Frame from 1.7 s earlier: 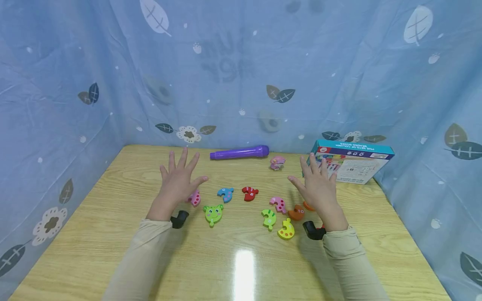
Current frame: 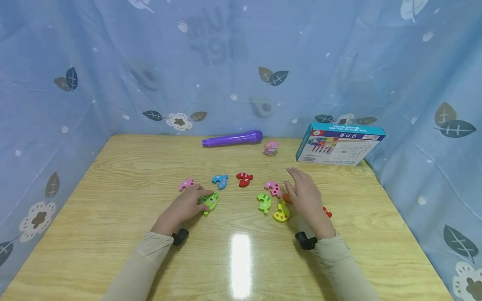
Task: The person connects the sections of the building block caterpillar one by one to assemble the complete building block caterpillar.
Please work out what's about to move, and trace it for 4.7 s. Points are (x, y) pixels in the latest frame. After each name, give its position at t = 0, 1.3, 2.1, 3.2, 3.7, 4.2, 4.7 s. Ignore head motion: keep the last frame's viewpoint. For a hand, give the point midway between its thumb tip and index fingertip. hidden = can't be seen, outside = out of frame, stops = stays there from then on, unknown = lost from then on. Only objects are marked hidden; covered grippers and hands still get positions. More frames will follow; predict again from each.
green caterpillar head block: (210, 201) (194, 211) stops
red number 2 block: (327, 212) (293, 208) (188, 226) stops
left hand: (211, 201) (194, 208) stops
right hand: (287, 177) (292, 210) (190, 227) (189, 222) (225, 192) (253, 181) (303, 182)

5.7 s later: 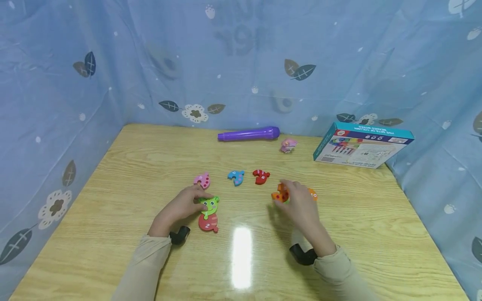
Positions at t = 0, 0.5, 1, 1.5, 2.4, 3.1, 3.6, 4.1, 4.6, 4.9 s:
orange dotted number 3 block: (281, 194) (226, 226) (216, 231) stops
pink dotted number 4 block: (203, 181) (203, 181) (203, 181) (203, 181) (202, 183) (220, 185) (227, 204) (228, 219) stops
right hand: (279, 193) (225, 227) (216, 237) (217, 220) (197, 185) (216, 187) (225, 205) (225, 219) (226, 222) (238, 218)

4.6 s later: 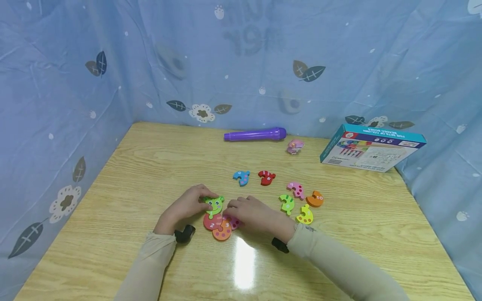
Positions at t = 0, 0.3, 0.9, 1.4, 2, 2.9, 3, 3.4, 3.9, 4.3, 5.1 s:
green striped number 5 block: (288, 203) (288, 203) (285, 203) (276, 204) (243, 209) (242, 214) (242, 214) (243, 209) stops
blue number 6 block: (242, 177) (242, 177) (242, 177) (242, 177) (242, 177) (242, 177) (242, 177) (242, 177) (240, 180) (243, 182) (253, 217)
right hand: (231, 222) (242, 218) (280, 205) (274, 205) (239, 210) (236, 217) (236, 216) (239, 195) (237, 181) (241, 183) (251, 217)

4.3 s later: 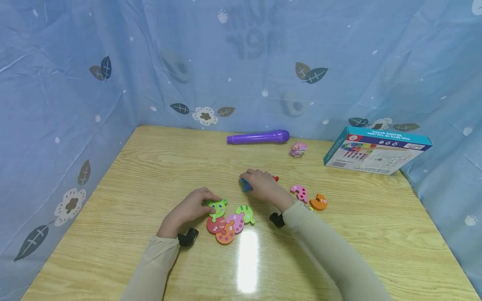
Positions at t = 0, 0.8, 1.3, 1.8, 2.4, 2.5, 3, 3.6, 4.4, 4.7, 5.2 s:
blue number 6 block: (246, 185) (256, 220) (254, 222) stops
yellow dotted number 7 block: (310, 217) (310, 217) (310, 217) (310, 217) (310, 217) (310, 217) (310, 217) (310, 217) (311, 217) (310, 218) (273, 229)
right hand: (244, 186) (254, 220) (253, 226) (254, 224) (294, 204) (300, 203) (315, 199) (303, 186) (307, 214) (304, 222) (270, 230)

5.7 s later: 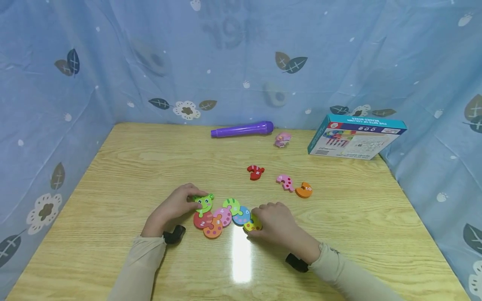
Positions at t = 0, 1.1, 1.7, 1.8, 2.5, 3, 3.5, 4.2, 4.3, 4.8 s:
red striped number 8 block: (255, 172) (254, 173) (256, 186) (258, 192) (259, 213) stops
pink dotted number 9 block: (285, 182) (285, 182) (285, 182) (285, 182) (285, 182) (285, 182) (285, 182) (282, 185) (278, 188) (267, 201)
right hand: (252, 228) (253, 175) (255, 189) (256, 195) (258, 216) (259, 216) (264, 206) (278, 185) (274, 187) (264, 202)

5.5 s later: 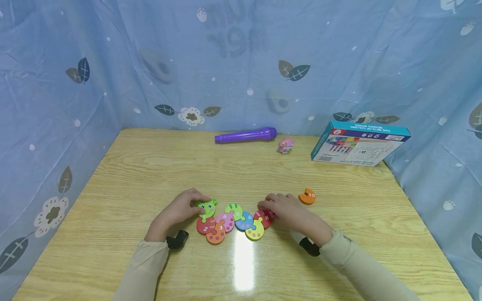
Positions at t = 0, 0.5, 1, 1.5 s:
orange number 10 tail block: (307, 197) (305, 196) (298, 201) (283, 217)
right hand: (268, 214) (305, 198) (298, 204) (280, 221)

